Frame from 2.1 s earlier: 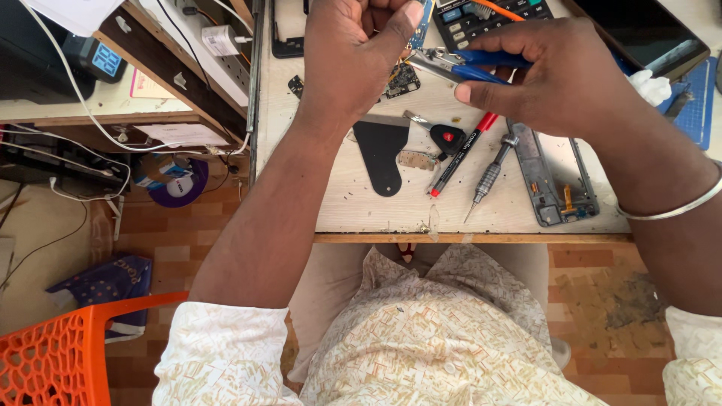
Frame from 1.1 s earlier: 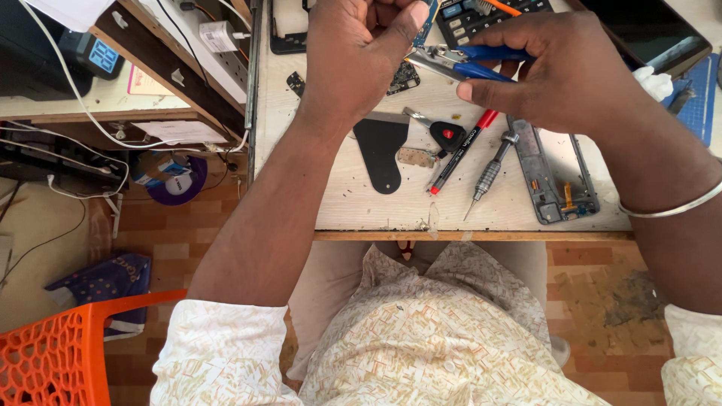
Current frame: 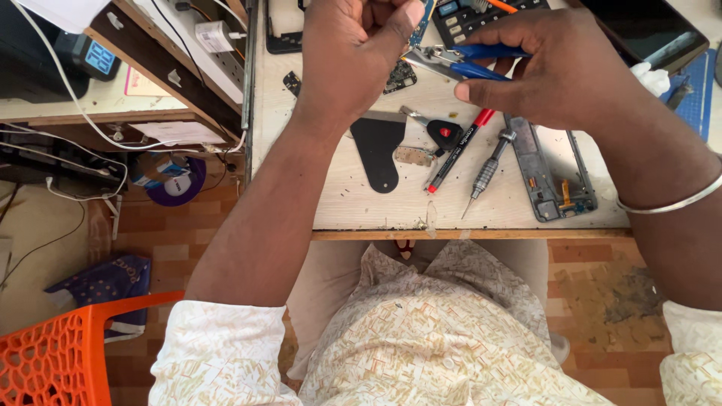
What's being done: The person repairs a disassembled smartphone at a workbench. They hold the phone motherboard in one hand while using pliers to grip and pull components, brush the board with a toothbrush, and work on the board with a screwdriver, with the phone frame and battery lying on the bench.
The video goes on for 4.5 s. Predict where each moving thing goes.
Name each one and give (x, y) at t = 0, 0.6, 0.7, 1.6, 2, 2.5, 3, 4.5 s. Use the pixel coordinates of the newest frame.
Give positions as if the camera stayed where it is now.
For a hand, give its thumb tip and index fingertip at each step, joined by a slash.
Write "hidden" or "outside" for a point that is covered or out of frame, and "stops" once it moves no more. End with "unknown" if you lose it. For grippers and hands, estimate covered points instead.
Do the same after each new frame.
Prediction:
blue-handled cutting pliers: (459, 60) (459, 60) (459, 60) (472, 37) (472, 34) (472, 36) (472, 42) (489, 24)
narrow blue circuit board: (422, 20) (423, 24) (422, 22) (419, 8) (425, 12) (424, 15) (424, 21) (382, 26)
silver pouch battery: (432, 65) (433, 67) (433, 66) (437, 52) (439, 57) (438, 60) (436, 62) (405, 106)
left hand: (417, 9)/(415, 13) (415, 13)/(414, 16) (416, 13)/(415, 17) (416, 16)/(414, 14) (418, 13)/(416, 23) (420, 19)/(422, 22) (421, 19)/(424, 25) (379, 0)/(369, 24)
right hand: (464, 97)/(473, 48) (466, 97)/(473, 51) (466, 97)/(473, 49) (474, 77)/(483, 14) (475, 72)/(482, 7) (472, 76)/(476, 20) (470, 82)/(493, 41) (487, 61)/(507, 15)

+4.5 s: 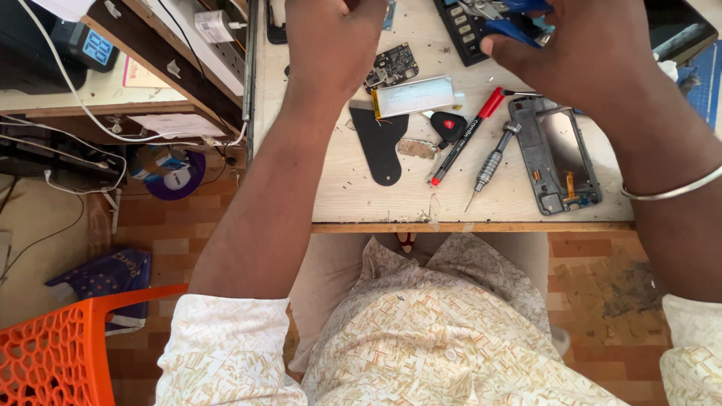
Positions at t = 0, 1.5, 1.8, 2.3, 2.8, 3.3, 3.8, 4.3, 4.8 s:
blue-handled cutting pliers: (499, 12) (470, 28) (475, 22) (477, 16) (483, 11) (479, 20) (466, 25) (476, 17) (460, 28)
narrow blue circuit board: (389, 15) (412, 17) (419, 13) (408, 0) outside (417, 6) (419, 1) (417, 7) (413, 1)
left hand: outside/(376, 12) outside/(406, 2) outside/(408, 3) (416, 3)/outside outside outside outside outside outside
right hand: (496, 51)/(517, 4) (478, 63)/(495, 10) (483, 57)/(502, 8) (485, 53)/(504, 1) (495, 49)/outside (490, 59)/(509, 8) (481, 57)/(497, 5) (488, 58)/(507, 7) (484, 62)/(494, 8)

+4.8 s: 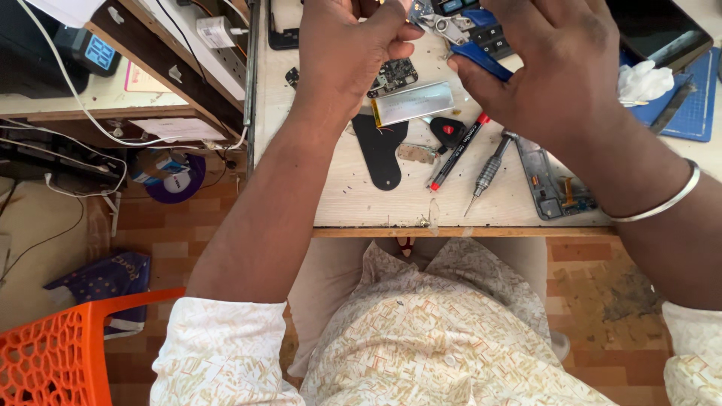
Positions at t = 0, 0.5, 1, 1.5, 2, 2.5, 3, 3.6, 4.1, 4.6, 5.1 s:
blue-handled cutting pliers: (463, 37) (456, 41) (460, 37) (473, 29) (471, 28) (471, 24) (472, 26) (480, 31) (473, 34) stops
left hand: (400, 2)/(403, 4) outside/(400, 5) (401, 3)/(402, 4) (400, 1)/(400, 6) outside (402, 1)/outside (400, 7)/outside (407, 2)/outside outside (410, 0)/(419, 0) (407, 2)/(416, 1)
right hand: (485, 70)/(497, 18) (477, 73)/(487, 24) (477, 75)/(488, 15) (481, 61)/(504, 15) (481, 65)/(507, 18) (482, 65)/(508, 18) (479, 64)/(504, 14) (476, 68)/(506, 23) (471, 68)/(501, 15) (470, 68)/(500, 18) (465, 67)/(495, 10)

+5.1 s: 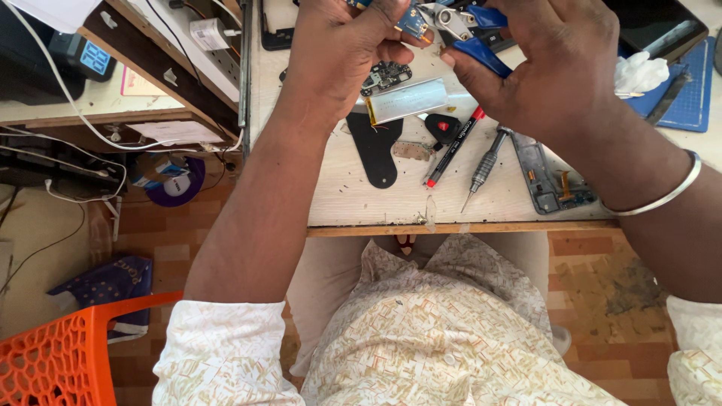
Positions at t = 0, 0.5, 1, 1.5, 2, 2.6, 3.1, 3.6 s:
blue-handled cutting pliers: (464, 32) (488, 17) (493, 11) (474, 23) (480, 11) (473, 19) (463, 30) (461, 30)
narrow blue circuit board: (404, 17) (408, 15) (397, 9) (400, 10) (390, 23) (401, 29) (403, 25) (408, 34)
left hand: outside outside outside outside (403, 11)/(395, 5) outside/(409, 3) (387, 2)/outside (395, 10)/(412, 19)
right hand: (458, 63)/(486, 5) (464, 57)/(493, 23) (475, 49)/(494, 16) (463, 56)/(492, 12) (473, 44)/(497, 12) (465, 51)/(485, 17) (459, 66)/(478, 16) (461, 64)/(485, 12)

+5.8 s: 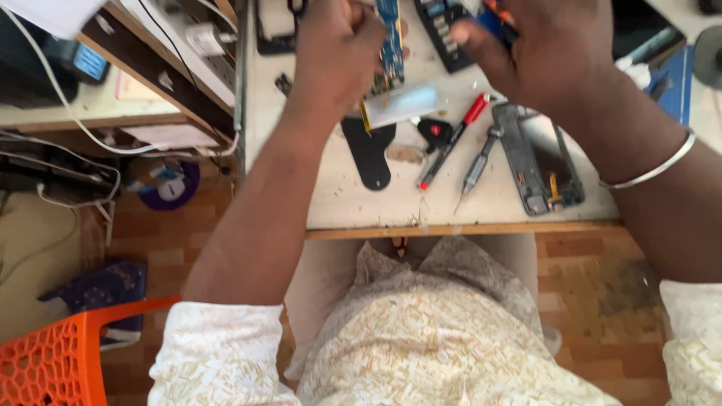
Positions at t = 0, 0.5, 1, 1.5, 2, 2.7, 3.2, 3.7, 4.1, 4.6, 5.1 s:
blue-handled cutting pliers: (492, 20) (452, 33) (450, 28) (481, 21) (464, 20) (452, 27) (449, 26) (454, 13) stops
narrow blue circuit board: (390, 39) (397, 45) (392, 38) (385, 32) (379, 29) (391, 19) (398, 14) (402, 11) (405, 6) (406, 3) (405, 9)
left hand: (378, 16)/(394, 17) (390, 25)/(402, 23) (384, 16)/(398, 13) (386, 28)/(391, 3) (382, 23)/outside (387, 38)/(403, 1) (388, 41)/(407, 5) (389, 44)/(405, 10) stops
right hand: (473, 48)/outside (446, 65)/(463, 8) (447, 61)/(462, 4) (457, 51)/(483, 16) (454, 52)/(467, 26) (463, 49)/(464, 1) (466, 52)/outside (477, 48)/outside stops

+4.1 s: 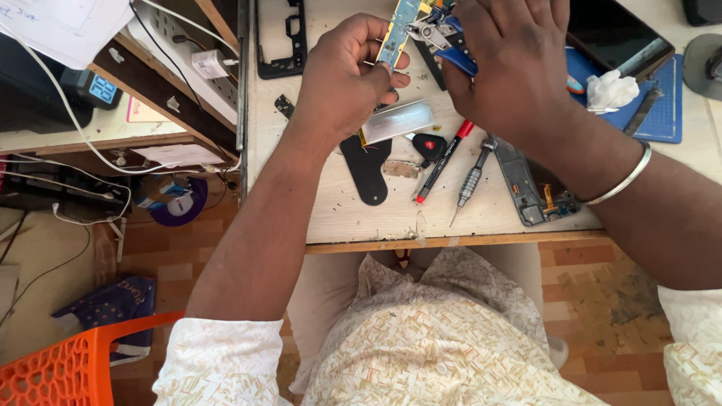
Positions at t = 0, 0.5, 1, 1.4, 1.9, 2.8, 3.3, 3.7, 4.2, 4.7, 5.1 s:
blue-handled cutting pliers: (444, 43) (448, 41) (446, 42) (445, 43) (441, 52) (437, 55) (439, 52) (442, 57) (438, 60) stops
narrow blue circuit board: (397, 35) (399, 33) (397, 38) (398, 40) (393, 45) (390, 52) (392, 47) (393, 50) stops
left hand: (383, 71)/(397, 38) (385, 70)/(398, 38) (386, 71)/(398, 40) (390, 72)/(399, 42) (401, 51)/(392, 52) (395, 55)/(394, 52) (395, 56)/(393, 44) (395, 58)/(393, 48) (389, 57)/(387, 47) (388, 56)/(386, 43) (396, 59)/(394, 51)
right hand: (468, 71)/(467, 20) (470, 69)/(466, 21) (469, 70)/(463, 24) (467, 70)/(464, 25) (460, 74)/(456, 33) (459, 80)/(452, 40) (458, 76)/(458, 37) (460, 77)/(456, 39) (455, 80)/(451, 45) stops

